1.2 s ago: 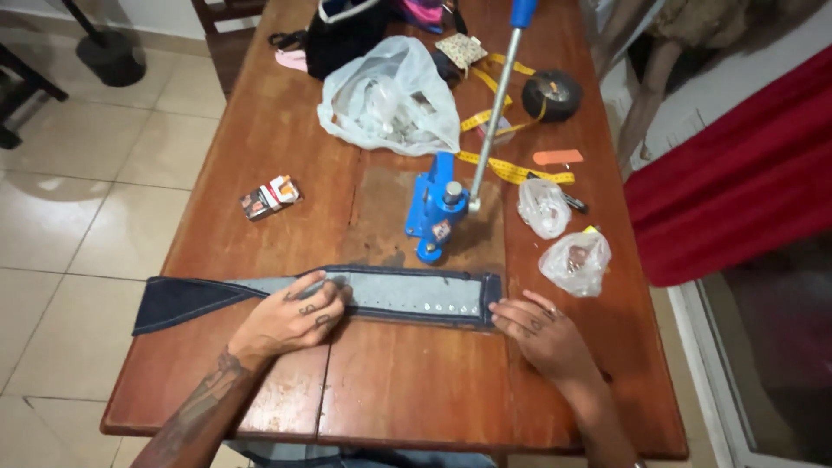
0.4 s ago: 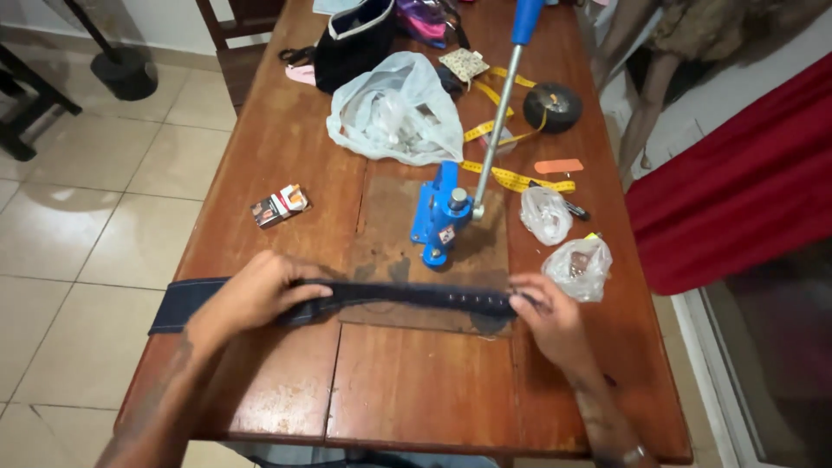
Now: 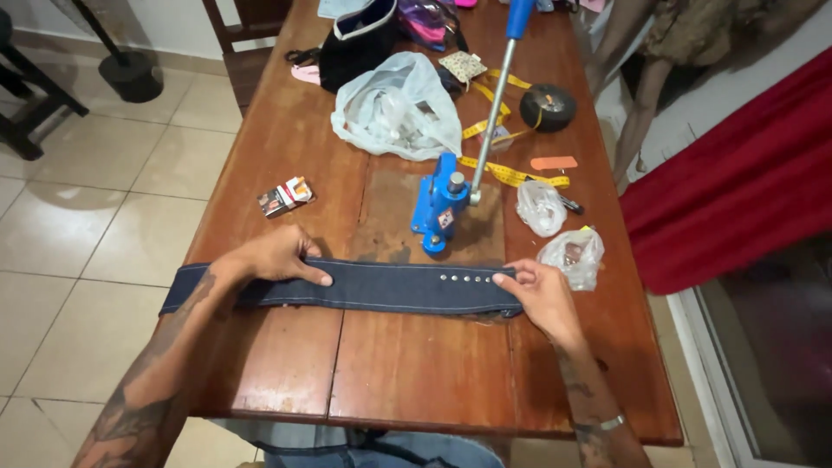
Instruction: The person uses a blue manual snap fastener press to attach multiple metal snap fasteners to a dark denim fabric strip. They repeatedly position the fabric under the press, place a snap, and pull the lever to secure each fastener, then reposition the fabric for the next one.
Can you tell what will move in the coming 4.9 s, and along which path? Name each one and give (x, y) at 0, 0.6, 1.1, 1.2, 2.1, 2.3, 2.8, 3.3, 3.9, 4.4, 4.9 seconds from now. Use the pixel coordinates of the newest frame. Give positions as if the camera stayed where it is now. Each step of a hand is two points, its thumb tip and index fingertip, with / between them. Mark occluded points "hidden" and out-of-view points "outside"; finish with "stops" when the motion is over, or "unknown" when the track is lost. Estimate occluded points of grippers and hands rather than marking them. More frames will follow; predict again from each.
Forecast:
left hand: (329, 283)/(313, 278) (339, 280)/(320, 270) (378, 303)/(395, 272) (401, 339)/(423, 297) (403, 308)/(423, 278) (406, 308)/(422, 274) (418, 281)/(422, 273) (415, 284)/(418, 272) (414, 284)/(418, 269) (412, 274)/(418, 253) (414, 286)/(422, 279)
right hand: (498, 280)/(504, 270) (462, 331)/(455, 284) (458, 335)/(455, 283) (468, 328)/(463, 278) (502, 293)/(512, 291) (510, 287)/(515, 287) (508, 284)/(512, 275) (499, 279)/(501, 280) (501, 286)/(501, 282) (498, 280)/(501, 275) (474, 304)/(464, 276)

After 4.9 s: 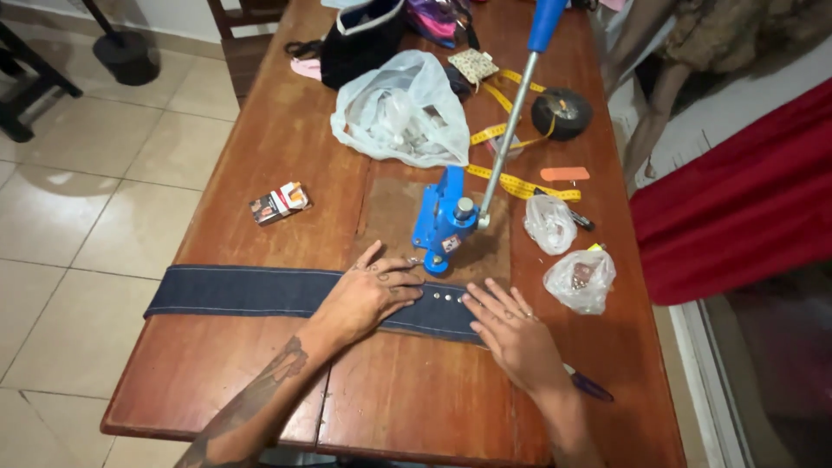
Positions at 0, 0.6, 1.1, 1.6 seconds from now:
left hand: (412, 303)/(421, 296) (408, 307)/(419, 298) (391, 301)/(401, 284) (308, 303)/(300, 273)
right hand: (475, 325)/(465, 295) (483, 313)/(472, 283) (478, 308)/(473, 277) (476, 316)/(479, 281)

